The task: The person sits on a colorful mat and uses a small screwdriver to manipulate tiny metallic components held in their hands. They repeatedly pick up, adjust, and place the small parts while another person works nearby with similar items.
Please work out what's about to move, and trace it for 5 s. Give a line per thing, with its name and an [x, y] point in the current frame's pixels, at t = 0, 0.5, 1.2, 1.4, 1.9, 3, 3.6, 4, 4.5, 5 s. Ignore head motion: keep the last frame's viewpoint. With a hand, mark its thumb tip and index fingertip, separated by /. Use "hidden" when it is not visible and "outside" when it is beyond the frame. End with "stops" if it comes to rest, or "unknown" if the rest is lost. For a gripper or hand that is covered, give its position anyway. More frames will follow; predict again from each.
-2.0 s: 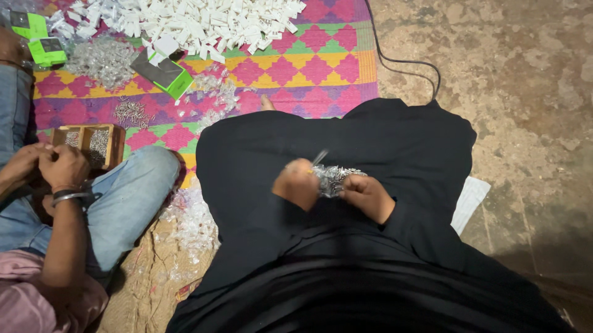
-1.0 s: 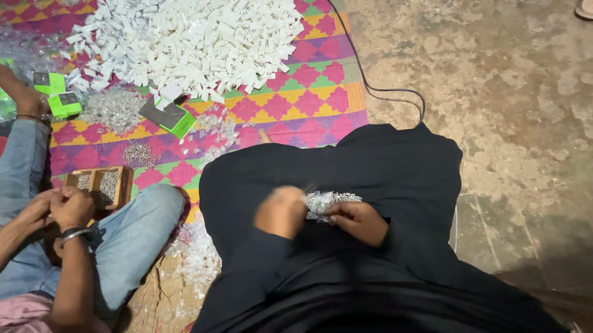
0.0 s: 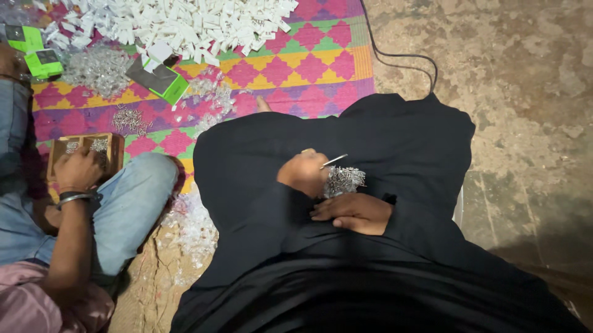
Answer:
small yellow-handled screwdriver: [329, 163] [322, 166] [322, 167] [325, 173] [333, 174] [336, 177] [333, 174] [309, 162] [330, 179] [328, 177]
left hand: [322, 171]/[320, 171] [329, 175]/[329, 175] [331, 176]/[331, 179] [333, 179]/[332, 180] [336, 180]/[335, 173] [335, 182]/[333, 176] [329, 178]/[330, 174] [313, 168]/[310, 163] [338, 187]/[333, 180] [333, 183]/[330, 184]
right hand: [335, 224]/[316, 218] [342, 179]/[337, 169] [348, 177]/[344, 176] [339, 184]/[339, 184] [349, 173]/[343, 175] [345, 176]/[338, 177] [341, 189]/[346, 193] [340, 213]/[339, 211] [340, 196]/[340, 192] [339, 184]/[338, 186]

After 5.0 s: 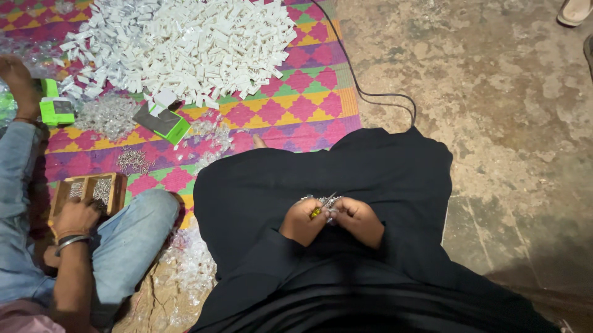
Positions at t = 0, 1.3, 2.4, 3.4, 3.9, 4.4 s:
small yellow-handled screwdriver: [322, 207] [316, 205] [280, 199] [314, 195] [322, 202] [325, 206]
left hand: [326, 212]/[323, 213] [319, 207]/[316, 206] [279, 207]/[273, 208] [321, 205]/[323, 207] [329, 210]/[329, 212] [333, 214]/[333, 209]
right hand: [332, 213]/[331, 216] [338, 209]/[335, 210] stops

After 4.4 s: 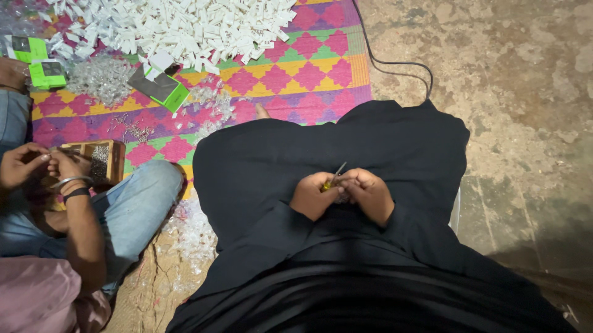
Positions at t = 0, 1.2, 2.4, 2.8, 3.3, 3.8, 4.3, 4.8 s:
left hand: [340, 188]/[341, 183] [336, 186]/[339, 178] [332, 177]/[328, 174] [339, 190]/[333, 181] [330, 188]/[326, 187] [338, 189]/[334, 190] [337, 188]/[331, 186] [339, 182]/[333, 186]
right hand: [346, 182]/[341, 182] [360, 167]/[355, 171] [341, 177]/[340, 179] [337, 192]/[337, 187] [335, 193]/[330, 187] [340, 190]/[341, 185] [340, 187]/[343, 186] [343, 179]/[341, 179]

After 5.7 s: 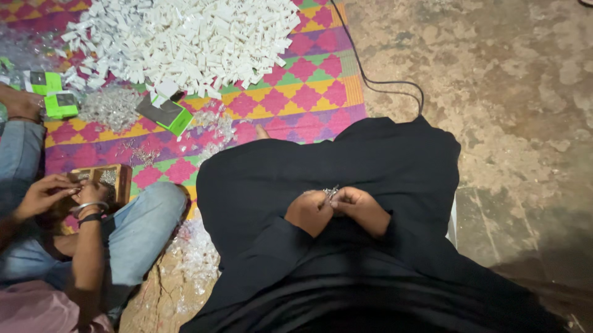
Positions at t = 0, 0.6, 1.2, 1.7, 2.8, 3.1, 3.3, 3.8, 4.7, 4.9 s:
small yellow-handled screwdriver: [326, 199] [329, 201] [318, 191] [206, 196] [310, 185] [315, 189] [313, 188] [313, 184] [323, 196] [324, 197]
left hand: [331, 201]/[325, 204] [331, 204]/[323, 209] [317, 196]/[312, 199] [222, 205]/[211, 200] [318, 197]/[320, 196] [327, 195]/[323, 200] [325, 197]/[323, 201] [324, 194]/[323, 197] [331, 203]/[328, 206] [327, 201]/[325, 200]
right hand: [335, 202]/[332, 202] [335, 203]/[334, 202] [336, 204]/[333, 199] [343, 195]/[339, 192] [343, 195]/[339, 197] [338, 202]/[337, 201] [343, 198]/[341, 195] [339, 203]/[337, 195] [340, 203]/[340, 203] [338, 204]/[335, 203]

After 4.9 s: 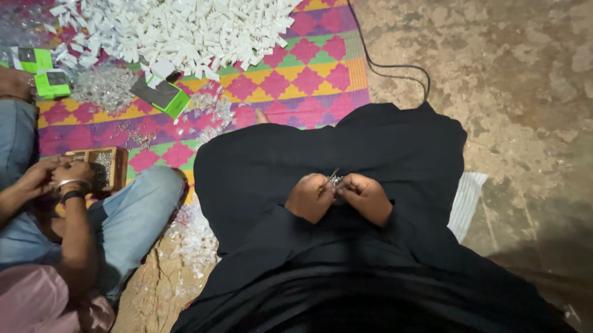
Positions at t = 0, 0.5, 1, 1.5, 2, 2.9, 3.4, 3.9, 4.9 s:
small yellow-handled screwdriver: [327, 183] [335, 186] [334, 191] [333, 181] [300, 166] [328, 174] [325, 175] [328, 181] [300, 186]
left hand: [331, 187]/[328, 186] [332, 194]/[340, 182] [330, 192]/[334, 184] [327, 185]/[322, 186] [303, 173]/[300, 170] [319, 182]/[318, 184] [321, 183]/[318, 184] [330, 187]/[328, 186] [293, 195]/[294, 191]
right hand: [341, 190]/[338, 190] [353, 174]/[347, 177] [343, 183]/[342, 183] [339, 187]/[338, 191] [334, 210]/[336, 210] [336, 195]/[339, 197] [340, 188]/[340, 188] [340, 188]/[341, 189] [347, 181]/[346, 173]

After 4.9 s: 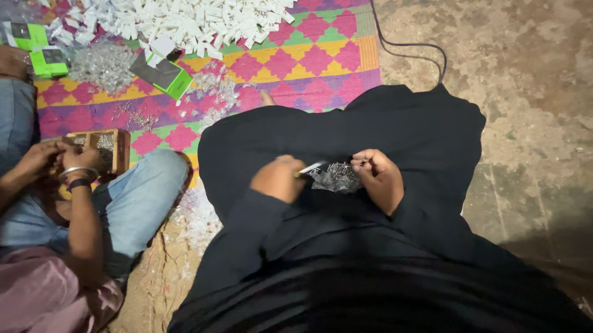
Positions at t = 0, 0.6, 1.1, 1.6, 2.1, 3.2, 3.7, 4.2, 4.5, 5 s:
small yellow-handled screwdriver: [307, 170] [330, 159] [242, 143] [321, 159] [329, 159] [348, 176] [346, 171] [341, 172] [350, 167] [325, 158]
left hand: [300, 180]/[301, 175] [341, 167]/[341, 169] [245, 152]/[238, 149] [319, 164]/[318, 167] [336, 166]/[336, 166] [346, 180]/[344, 174] [342, 178]/[347, 169] [340, 177]/[338, 176] [347, 175]/[341, 171] [329, 163]/[324, 163]
right hand: [355, 166]/[354, 158] [346, 181]/[342, 164] [353, 168]/[349, 158] [355, 168]/[351, 159] [349, 173]/[344, 172] [350, 177]/[346, 176] [364, 157]/[358, 160] [351, 168]/[351, 169] [350, 166]/[351, 156] [344, 189]/[347, 193]

